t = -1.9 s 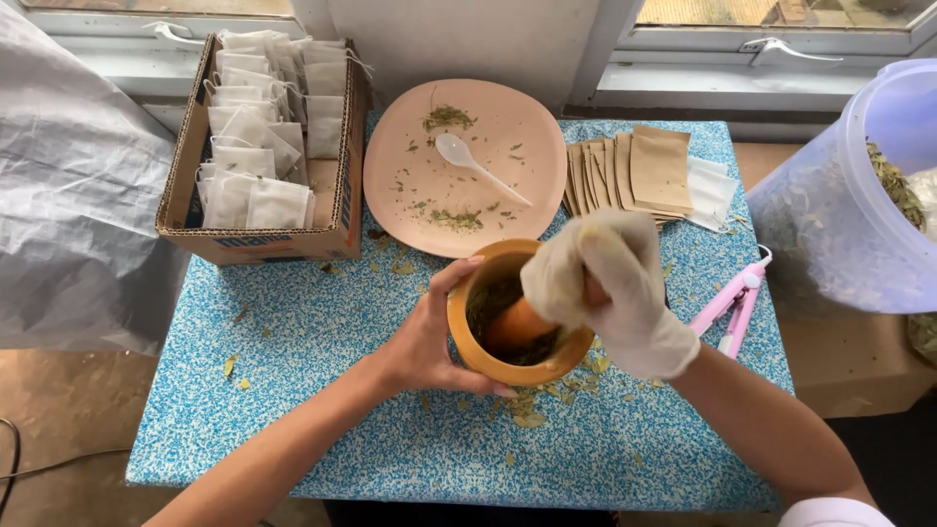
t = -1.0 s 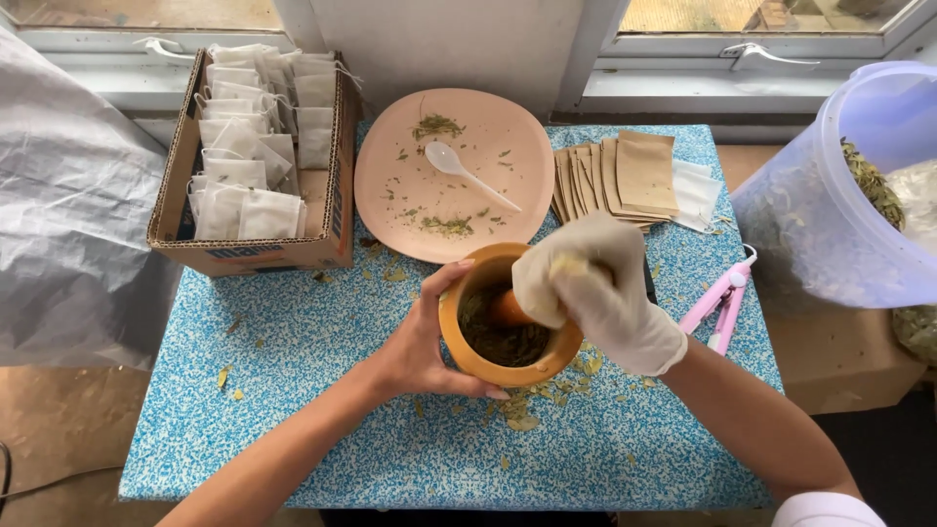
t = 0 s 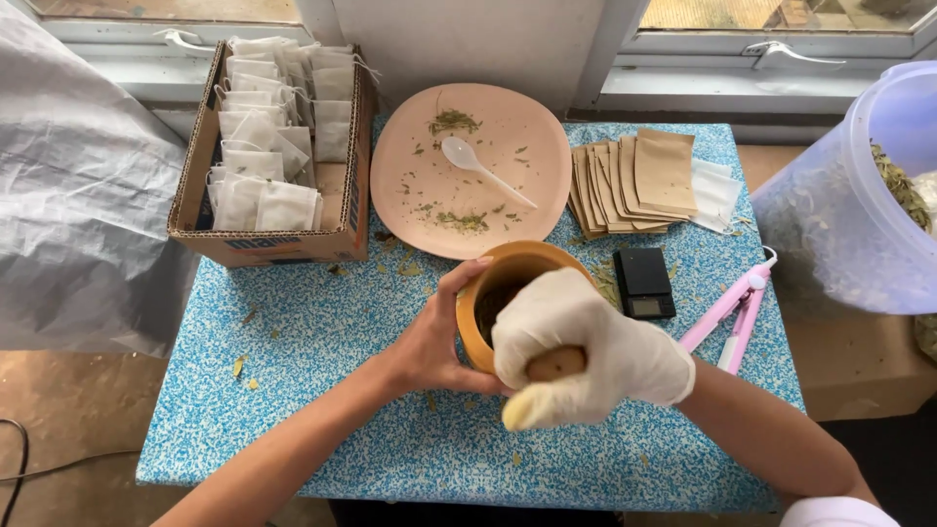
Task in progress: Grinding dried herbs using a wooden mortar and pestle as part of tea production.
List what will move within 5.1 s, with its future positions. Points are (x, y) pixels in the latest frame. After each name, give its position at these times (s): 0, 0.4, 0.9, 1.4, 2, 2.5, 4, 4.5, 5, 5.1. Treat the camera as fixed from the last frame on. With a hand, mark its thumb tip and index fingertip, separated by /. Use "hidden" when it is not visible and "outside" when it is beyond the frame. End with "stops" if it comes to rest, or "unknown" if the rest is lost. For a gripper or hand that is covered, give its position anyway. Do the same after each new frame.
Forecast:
wooden pestle: (542, 344) (556, 292) (538, 310) (548, 301) (551, 313) (566, 302) (554, 326) (546, 310) (546, 303) (551, 294)
right hand: (498, 414)/(538, 391) (567, 257)/(572, 314) (518, 312)/(542, 344) (540, 284)/(570, 331) (516, 325)/(556, 363) (531, 300)/(567, 346) (508, 349)/(545, 379) (533, 291)/(560, 345) (587, 230)/(592, 295) (563, 246)/(579, 303)

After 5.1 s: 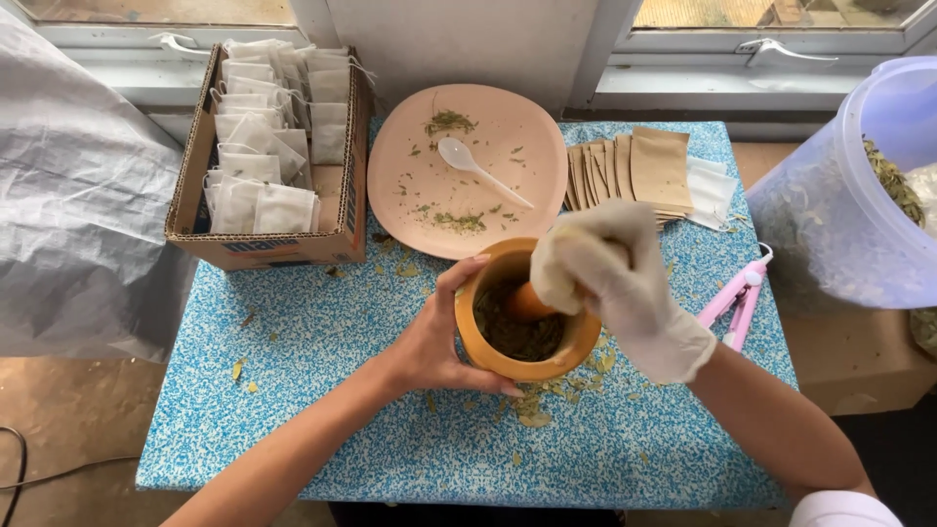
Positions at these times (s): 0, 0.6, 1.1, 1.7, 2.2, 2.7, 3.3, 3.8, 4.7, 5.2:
wooden pestle: (549, 291) (539, 307) (551, 296) (550, 294) (577, 284) (579, 304) (540, 323) (545, 316) (533, 304) (537, 321)
left hand: (514, 393)/(487, 251) (513, 391)/(484, 250) (512, 389)/(484, 250) (513, 388)/(484, 250) (513, 385)/(482, 247) (510, 383)/(485, 252) (516, 385)/(485, 246) (516, 384)/(483, 242) (517, 381)/(460, 232) (518, 383)/(468, 233)
right hand: (560, 243)/(576, 299) (552, 250)/(570, 325) (530, 267)/(560, 328) (520, 266)/(560, 326) (557, 256)/(600, 325) (649, 218)/(640, 284) (529, 322)/(556, 370) (506, 331)/(550, 369) (545, 254)/(552, 294) (518, 310)/(553, 359)

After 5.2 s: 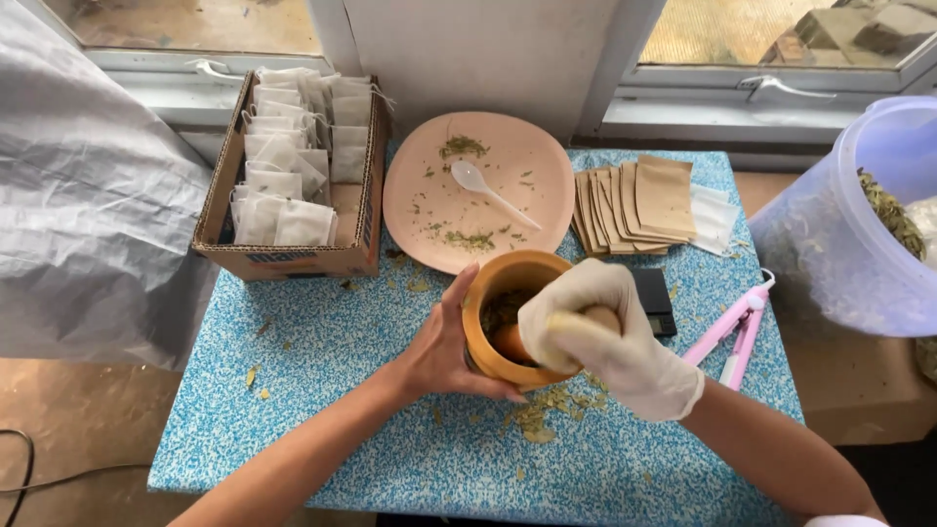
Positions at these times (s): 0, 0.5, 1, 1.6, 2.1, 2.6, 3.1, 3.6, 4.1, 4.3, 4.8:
wooden pestle: (545, 334) (561, 343) (551, 344) (544, 337) (561, 324) (575, 311) (568, 322) (545, 339) (547, 322) (560, 339) (550, 329)
left hand: (524, 399)/(479, 252) (514, 400)/(487, 274) (521, 400)/(488, 264) stops
right hand: (527, 322)/(559, 370) (543, 407)/(567, 419) (545, 356)/(576, 393) (557, 335)/(563, 372) (638, 241)/(612, 313) (598, 306)/(593, 360) (687, 214)/(617, 303) (522, 402)/(547, 398) (575, 292)/(571, 347) (533, 391)/(556, 400) (588, 294)/(583, 356)

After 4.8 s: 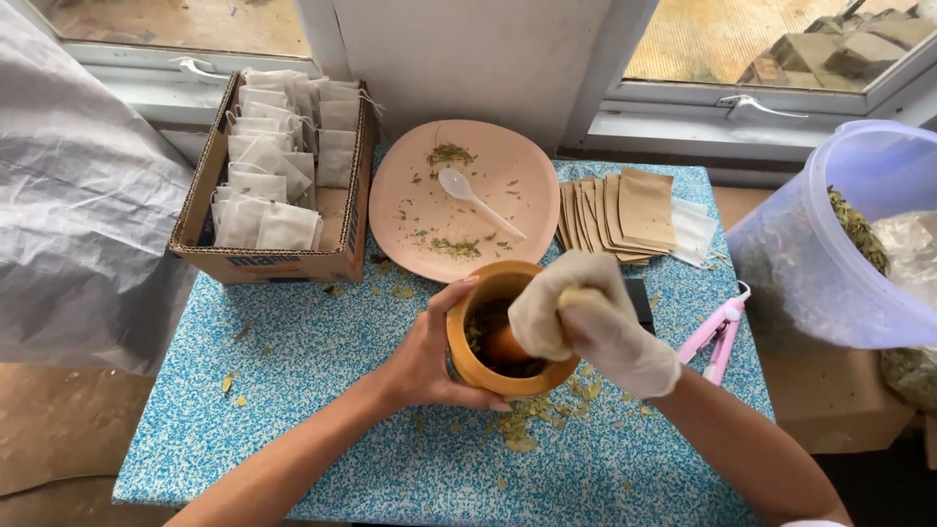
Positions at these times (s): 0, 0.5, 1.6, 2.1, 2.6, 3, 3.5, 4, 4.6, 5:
wooden pestle: (530, 335) (536, 349) (540, 339) (540, 317) (546, 309) (536, 336) (540, 316) (552, 306) (561, 309) (545, 339)
right hand: (566, 301)/(562, 362) (500, 381)/(532, 405) (561, 306)/(576, 371) (593, 236)/(581, 306) (573, 275)/(567, 335) (571, 292)/(568, 353) (538, 328)/(549, 369) (564, 281)/(565, 340) (585, 306)/(579, 358) (554, 301)/(576, 360)

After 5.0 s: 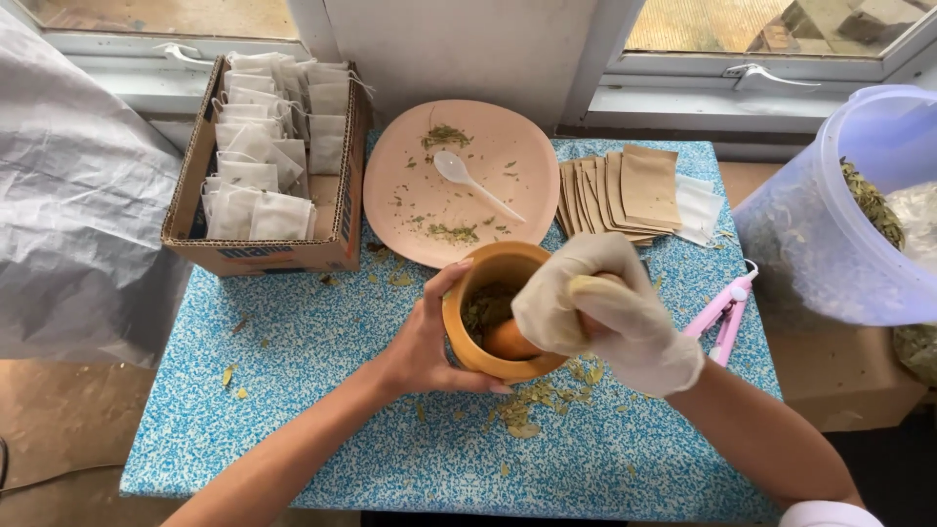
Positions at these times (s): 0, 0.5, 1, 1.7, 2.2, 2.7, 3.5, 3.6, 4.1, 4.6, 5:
wooden pestle: (542, 328) (529, 327) (535, 308) (554, 320) (540, 309) (527, 312) (545, 309) (553, 304) (563, 328) (549, 317) (555, 320)
right hand: (550, 288)/(575, 350) (577, 317)/(577, 368) (526, 305)/(556, 351) (602, 269)/(602, 330) (566, 342)/(557, 364) (577, 269)/(552, 327) (554, 287)/(555, 334) (529, 330)/(551, 356) (618, 275)/(596, 345) (526, 340)/(545, 363) (598, 257)/(589, 320)

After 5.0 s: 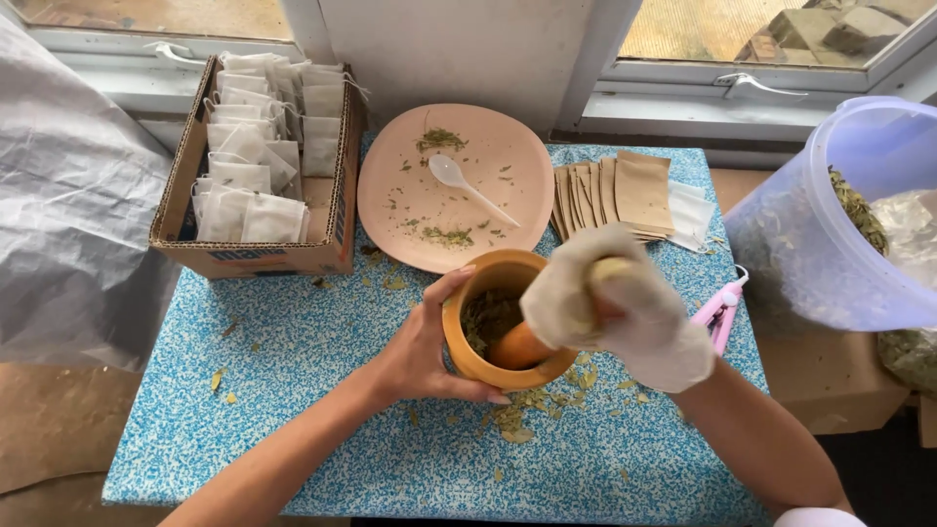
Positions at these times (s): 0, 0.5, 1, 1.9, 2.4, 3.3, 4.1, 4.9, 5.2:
wooden pestle: (549, 329) (533, 318) (535, 329) (548, 342) (535, 353) (529, 311) (542, 308) (538, 336) (529, 324)
right hand: (591, 266)/(583, 329) (506, 327)/(531, 357) (559, 275)/(557, 328) (602, 307)/(584, 363) (495, 406)/(522, 420) (545, 282)/(545, 326) (551, 293)/(546, 341) (501, 353)/(526, 384) (531, 278)/(542, 330)

